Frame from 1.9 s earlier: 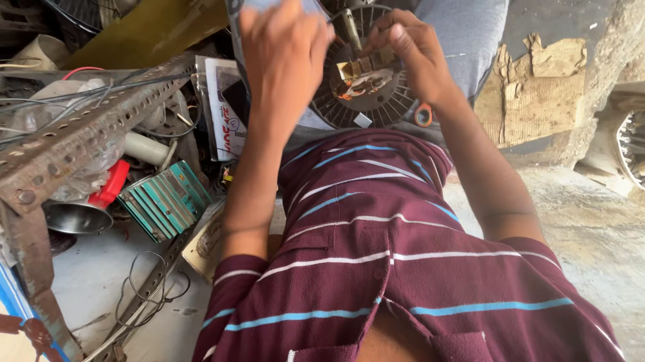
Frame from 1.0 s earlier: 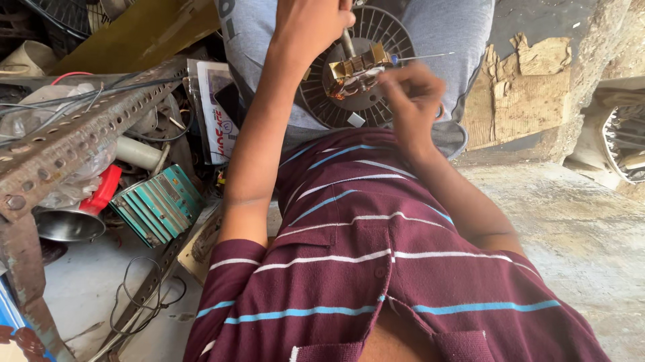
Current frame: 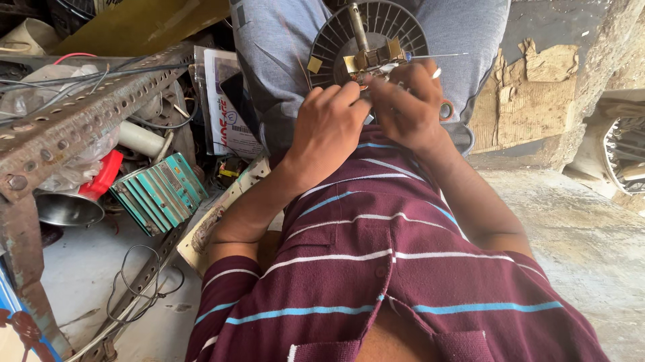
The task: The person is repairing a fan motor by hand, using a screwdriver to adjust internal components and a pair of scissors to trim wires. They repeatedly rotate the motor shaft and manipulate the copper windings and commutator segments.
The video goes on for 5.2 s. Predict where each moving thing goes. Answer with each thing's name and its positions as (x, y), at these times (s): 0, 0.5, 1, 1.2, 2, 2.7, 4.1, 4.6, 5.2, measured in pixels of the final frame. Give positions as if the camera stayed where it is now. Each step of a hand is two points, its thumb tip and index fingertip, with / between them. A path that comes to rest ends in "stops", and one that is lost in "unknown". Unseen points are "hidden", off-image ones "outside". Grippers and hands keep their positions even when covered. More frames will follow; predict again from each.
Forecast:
fan motor stator with shaft on round black grille: (373, 62) (367, 65) (375, 60) (371, 53) (359, 37) (374, 74) (374, 62) (365, 64) (373, 63)
thin copper wire: (302, 70) (285, 44) hidden hidden hidden (285, 59) (291, 55) hidden hidden
left hand: (361, 108)/(360, 110) (365, 99)/(361, 97) (367, 108)/(369, 102) (360, 97)/(360, 96) (356, 90)/(351, 87) (359, 114)/(361, 109) (360, 112)/(354, 119) (378, 8)/outside (353, 68)/(346, 64)
right hand: (378, 94)/(371, 78) (386, 58)/(372, 45) (422, 50)/(426, 38) (390, 81)/(393, 61) (387, 37)/(409, 0) (371, 109)/(374, 98) (373, 101)/(368, 90) (405, 50)/(394, 49) (399, 10)/(370, 42)

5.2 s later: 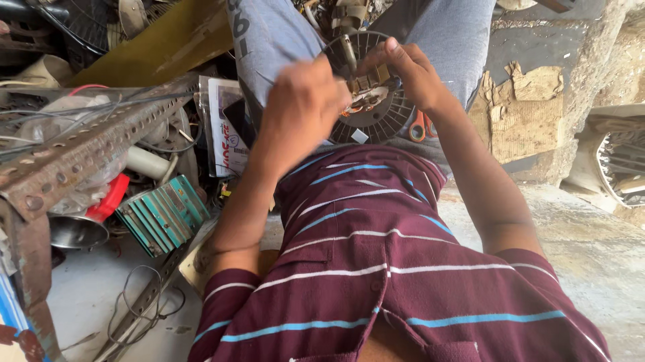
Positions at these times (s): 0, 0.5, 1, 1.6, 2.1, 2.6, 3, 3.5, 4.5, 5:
fan motor stator with shaft on round black grille: (367, 90) (365, 91) (373, 80) (356, 89) (361, 93) (366, 91) (383, 85) (360, 95) (374, 85) (374, 87)
thin copper wire: hidden (309, 104) hidden hidden hidden hidden hidden hidden (294, 73) (306, 78)
left hand: (348, 96)/(341, 92) (357, 141)/(360, 137) (364, 127)/(355, 134) (372, 53)/(363, 46) (348, 45)/(334, 42) (367, 149)/(366, 130) (368, 78)/(365, 78) unknown
right hand: (388, 43)/(363, 72) (391, 48)/(373, 65) (366, 126)/(369, 109) (368, 102)/(365, 104) (411, 78)/(397, 74) (389, 50)/(373, 55) (371, 107)/(374, 104) (395, 59)/(369, 66) (405, 72)/(381, 61) (381, 55)/(369, 68)

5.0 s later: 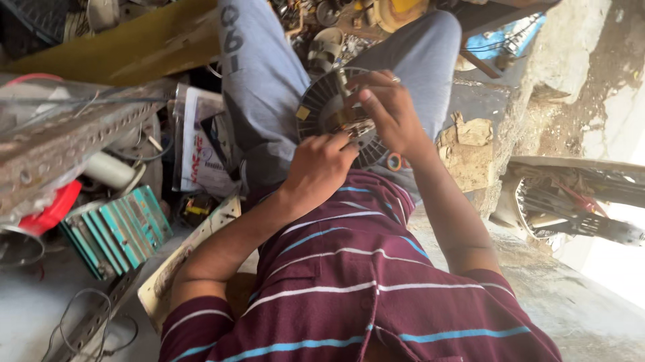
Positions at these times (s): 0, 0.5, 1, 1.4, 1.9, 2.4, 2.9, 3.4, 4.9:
fan motor stator with shaft on round black grille: (351, 119) (357, 114) (349, 114) (353, 111) (341, 99) (341, 99) (341, 93) (341, 93) (342, 107)
blue-handled screwdriver: hidden hidden hidden hidden (373, 77) (396, 107) (385, 77) (384, 94) hidden
orange-handled scissors: (395, 160) (395, 160) (395, 160) (399, 143) hidden hidden hidden hidden (379, 136)
left hand: (347, 155)/(349, 153) (354, 145)/(357, 140) (350, 146)/(344, 148) (357, 137)/(342, 150) (352, 122)/(346, 125) (343, 124)/(339, 123) (346, 123)/(341, 122) (347, 126)/(344, 124) (345, 138)/(341, 136)
right hand: (363, 92)/(349, 101) (380, 127)/(383, 120) (359, 128)/(359, 122) (399, 115)/(404, 93) (372, 103)/(379, 85) (381, 135)/(398, 114) (380, 106)/(388, 86) (369, 102)/(374, 87) (406, 121)/(407, 120)

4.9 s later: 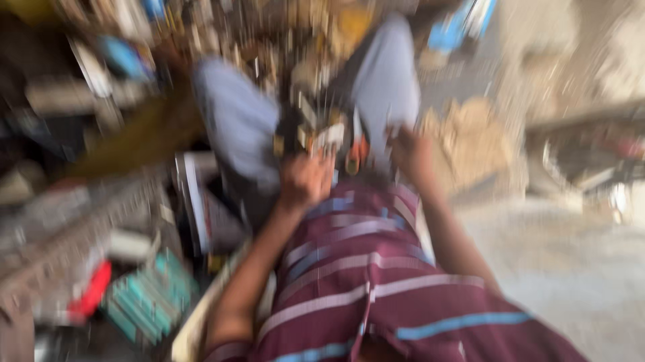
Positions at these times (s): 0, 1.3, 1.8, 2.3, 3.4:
thin copper wire: hidden (275, 153) (259, 141) hidden hidden
left hand: (332, 162)/(328, 161) (333, 174)/(328, 176) (328, 184)/(318, 197) (322, 159)/(320, 153) (294, 128)/(285, 130)
right hand: (386, 130)/(387, 128) (392, 122)/(389, 115) (334, 177)/(319, 164) (329, 162)/(329, 157) (341, 93)/(321, 126)

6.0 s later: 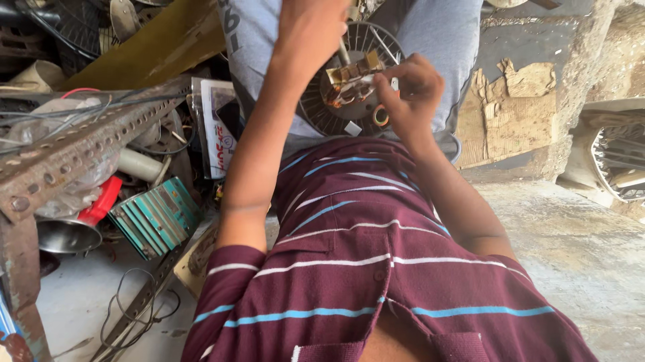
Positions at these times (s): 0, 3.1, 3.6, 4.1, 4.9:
fan motor stator with shaft on round black grille: (353, 80) (376, 69) (353, 85) stops
left hand: (348, 23)/(343, 17) (360, 89)/(357, 89) (329, 38)/(318, 39) (351, 116)/(351, 118) unknown
right hand: (376, 78)/(382, 81) (367, 103)/(369, 94) (382, 32)/(357, 53) (378, 102)/(379, 87) (384, 80)/(386, 82)

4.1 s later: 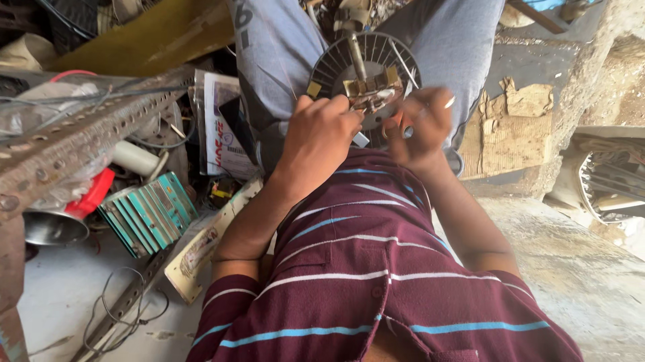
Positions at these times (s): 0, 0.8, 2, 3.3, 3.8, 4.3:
small white insulation paper piece: hidden hidden (433, 84) (449, 73) (436, 138) (426, 144)
right hand: (386, 112)/(388, 96) (392, 90)/(394, 92) (407, 61)/(412, 65) (415, 77)/(416, 73) (413, 121)/(420, 120) (401, 126)/(410, 125)

